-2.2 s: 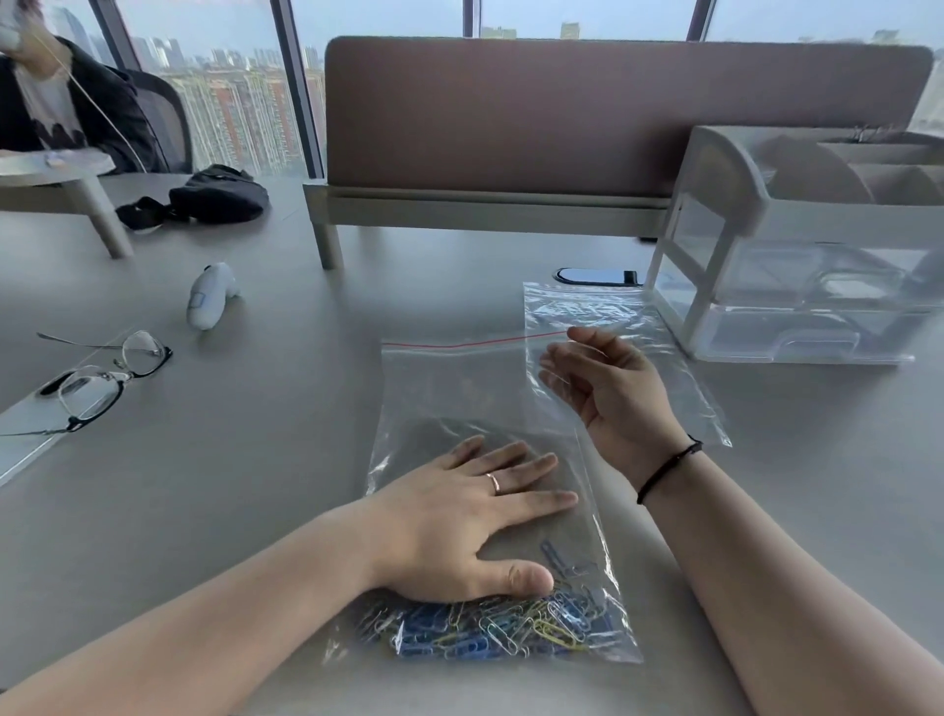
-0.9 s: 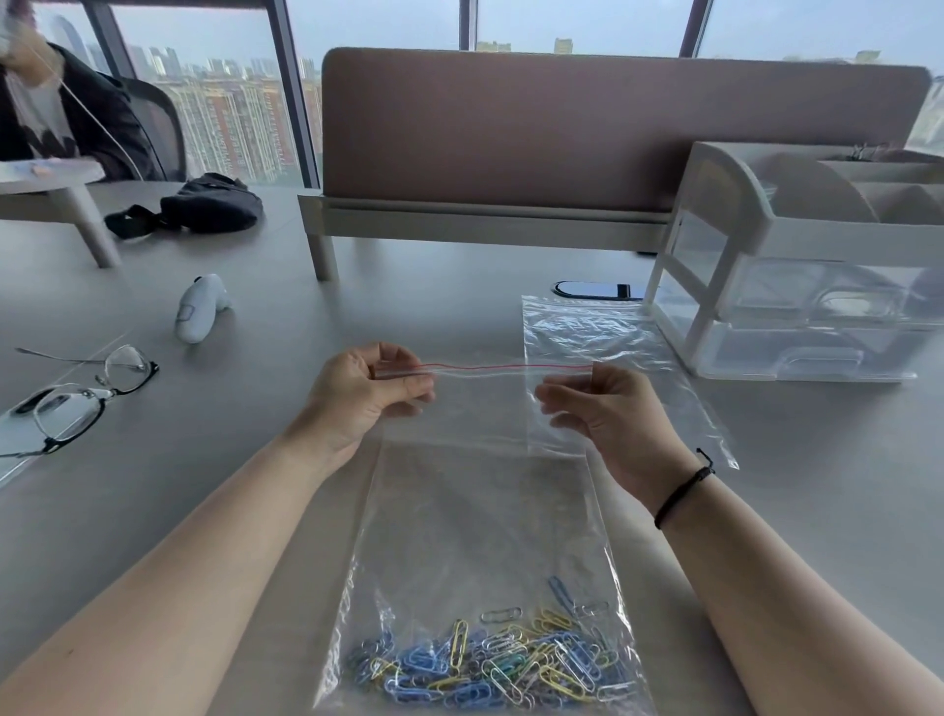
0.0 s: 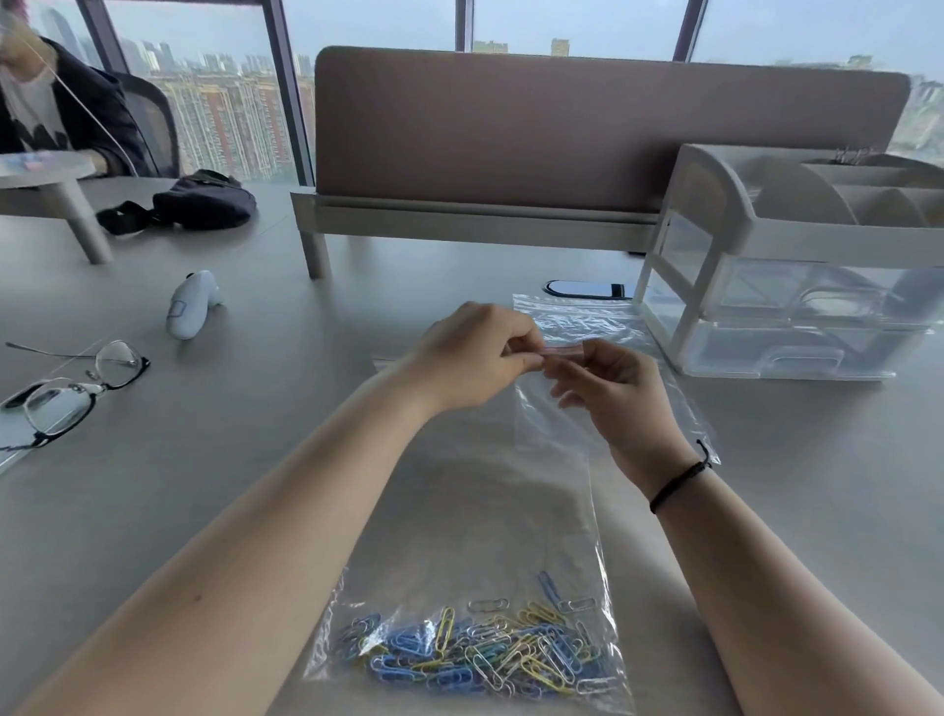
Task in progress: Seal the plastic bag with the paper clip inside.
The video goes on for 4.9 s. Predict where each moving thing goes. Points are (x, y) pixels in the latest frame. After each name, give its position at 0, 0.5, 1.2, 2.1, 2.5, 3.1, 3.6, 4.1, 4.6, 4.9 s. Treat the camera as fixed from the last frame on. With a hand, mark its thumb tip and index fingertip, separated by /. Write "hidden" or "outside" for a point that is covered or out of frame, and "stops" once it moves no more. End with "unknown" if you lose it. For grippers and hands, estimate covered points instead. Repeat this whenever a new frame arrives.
zip bag with colored paper clips: (472, 524) (474, 524) (472, 523) (472, 523) (471, 522) (470, 518) (471, 523) (469, 518) (466, 543) (465, 591)
left hand: (543, 362)/(542, 357) (551, 353)/(551, 356) (546, 354)/(545, 361) (545, 361)/(542, 367) (508, 361)/(502, 369) (399, 354)/(397, 361) (370, 364)/(367, 375) (366, 352)/(370, 365) (372, 414)/(378, 414) (369, 559)/(373, 541)
right hand: (547, 364)/(547, 362) (558, 356)/(561, 358) (559, 365)/(562, 369) (557, 370)/(554, 371) (551, 374)/(556, 378) (562, 369)/(563, 376) (560, 373)/(563, 379) (561, 364)/(559, 374) (554, 407)/(565, 412) (564, 523)/(581, 528)

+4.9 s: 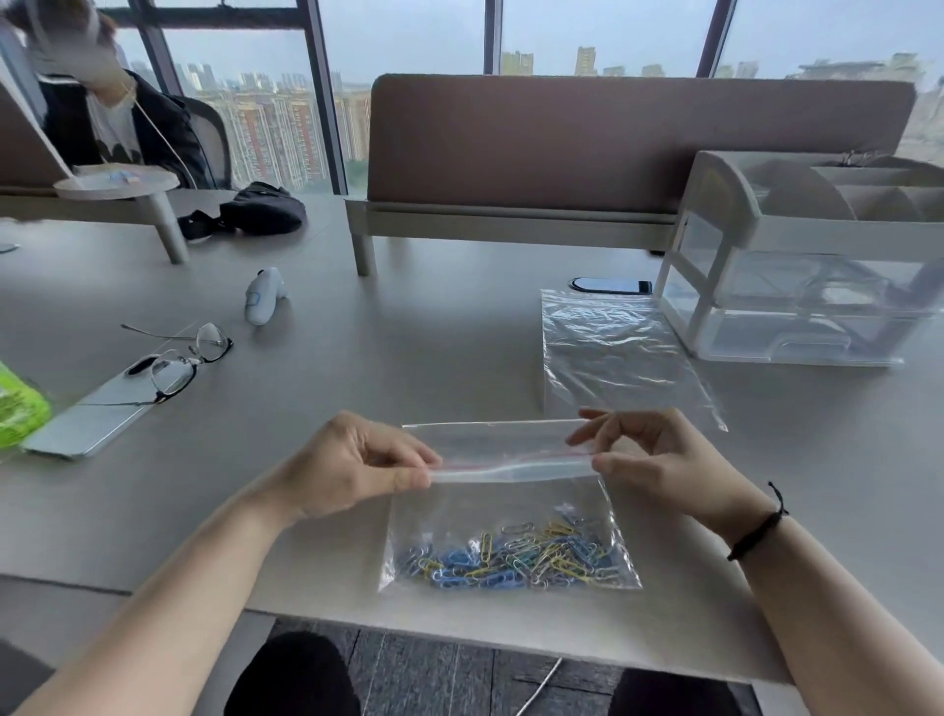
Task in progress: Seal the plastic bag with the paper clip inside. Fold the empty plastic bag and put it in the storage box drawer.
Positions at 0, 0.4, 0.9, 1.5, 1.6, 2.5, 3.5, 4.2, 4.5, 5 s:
zip bag with colored paper clips: (504, 517) (503, 507) (498, 497) (507, 504) (507, 504) (504, 508) (427, 352) (436, 343) (418, 346) (418, 346)
left hand: (428, 488)/(429, 476) (441, 451)/(426, 416) (424, 413)/(414, 409) (400, 465)/(419, 466) (396, 466)/(419, 472) (529, 548)/(526, 444) (386, 352)/(417, 327) (438, 358)/(429, 326) (546, 409)/(542, 369) (581, 395)/(570, 358)
right hand: (587, 468)/(601, 470) (584, 471)/(594, 480) (552, 458)/(561, 390) (623, 484)/(596, 479) (633, 486)/(594, 492) (528, 539)/(510, 460) (449, 348)/(445, 347) (467, 372)/(469, 334) (605, 382)/(615, 371) (612, 396)/(624, 365)

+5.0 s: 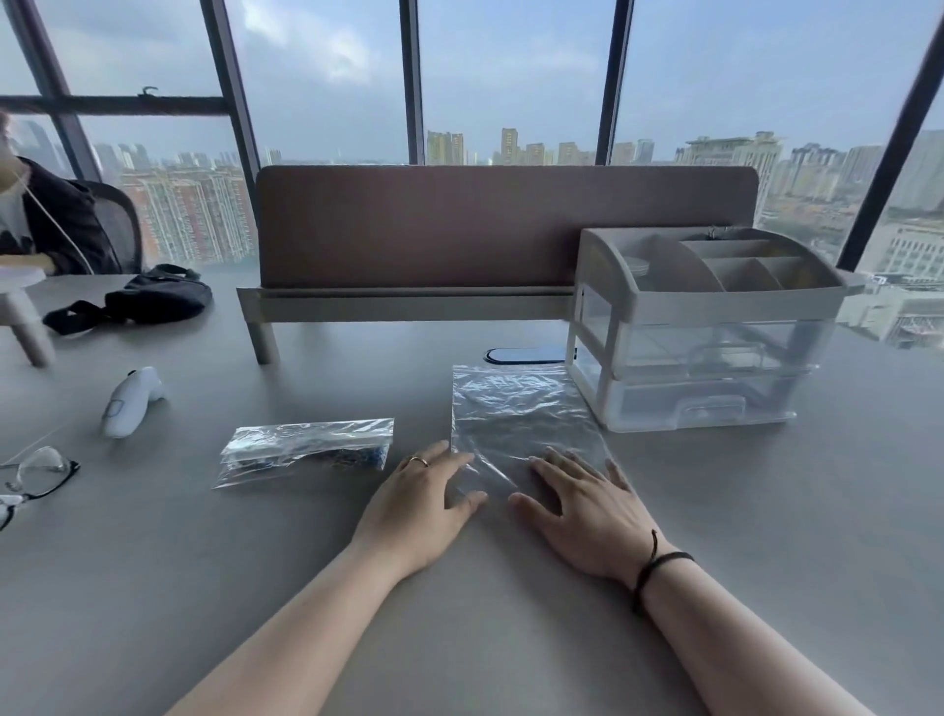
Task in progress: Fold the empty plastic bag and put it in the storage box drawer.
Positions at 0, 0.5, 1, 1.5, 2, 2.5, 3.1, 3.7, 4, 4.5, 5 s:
empty clear zip bag: (527, 428) (528, 427) (525, 425) (524, 424) (526, 423) (522, 425) (519, 425) (497, 506) (492, 546) (491, 503) (484, 494)
left hand: (484, 493)/(474, 449) (486, 494)/(494, 467) (491, 495)/(507, 459) (508, 489)/(519, 454) (499, 484)/(527, 449) (499, 463)/(504, 463) (480, 470)/(483, 460) (414, 590)/(428, 565) (407, 611)/(413, 606) (412, 462)/(411, 491) (421, 441)/(404, 446)
right hand: (514, 493)/(531, 451) (513, 492)/(534, 444) (515, 487)/(533, 445) (513, 486)/(535, 447) (516, 484)/(534, 446) (529, 484)/(536, 456) (564, 477)/(562, 477) (589, 593)/(583, 588) (612, 608)/(619, 617) (556, 446)/(559, 468) (522, 430)/(529, 441)

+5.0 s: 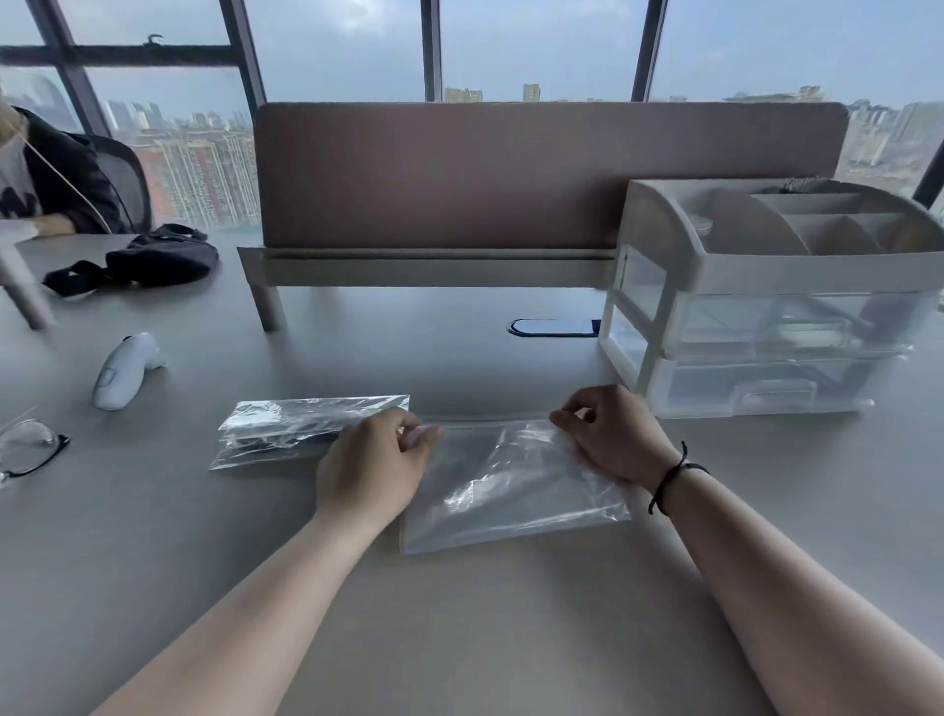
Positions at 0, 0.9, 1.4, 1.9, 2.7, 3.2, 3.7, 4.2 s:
empty clear zip bag: (509, 483) (514, 475) (520, 477) (523, 477) (521, 480) (537, 464) (552, 481) (554, 464)
left hand: (440, 425)/(421, 428) (527, 516)/(512, 453) (530, 518)/(511, 453) (530, 520)/(513, 453) (539, 562)/(532, 528) (469, 492)/(475, 493) (487, 487)/(494, 481) (473, 446)/(469, 413)
right hand: (554, 413)/(562, 426) (591, 487)/(601, 424) (599, 496)/(599, 438) (602, 500)/(601, 436) (618, 507)/(604, 491) (635, 482)/(627, 491) (632, 500)/(648, 509) (636, 462)/(649, 484)

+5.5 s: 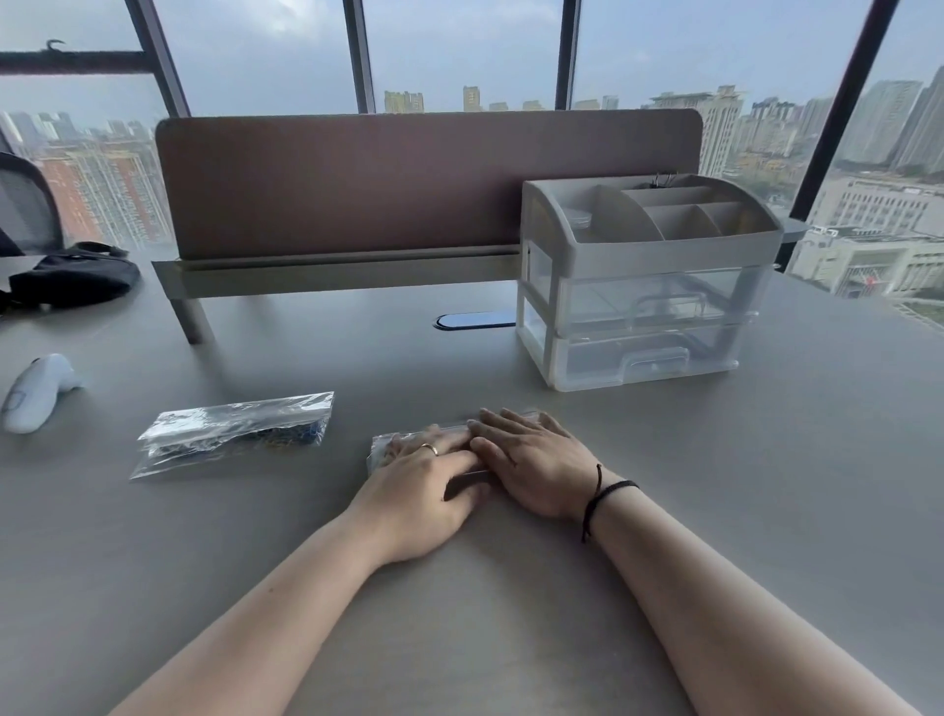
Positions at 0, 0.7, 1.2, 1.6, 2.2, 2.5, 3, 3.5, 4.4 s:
empty clear zip bag: (460, 447) (473, 443) (529, 418) (571, 413) (587, 354) (731, 264) (652, 399) (616, 367) (616, 367)
clear plastic storage box drawer: (649, 357) (649, 357) (641, 357) (658, 356) (710, 397) (710, 407) (709, 402) (662, 368) (641, 352)
left hand: (491, 483)/(495, 456) (476, 460)/(494, 436) (520, 418)/(514, 428) (576, 381)/(580, 404) (617, 326)/(623, 327) (746, 264)/(748, 256) (725, 369)/(690, 396) (591, 384)/(594, 353) (593, 397)/(570, 347)
right hand: (479, 441)/(467, 418) (644, 364)/(633, 367) (671, 343)/(653, 355) (675, 352)/(658, 361) (731, 405)/(710, 409) (733, 402)/(712, 408) (715, 406)/(704, 408) (693, 377)/(675, 377) (666, 347)/(650, 354)

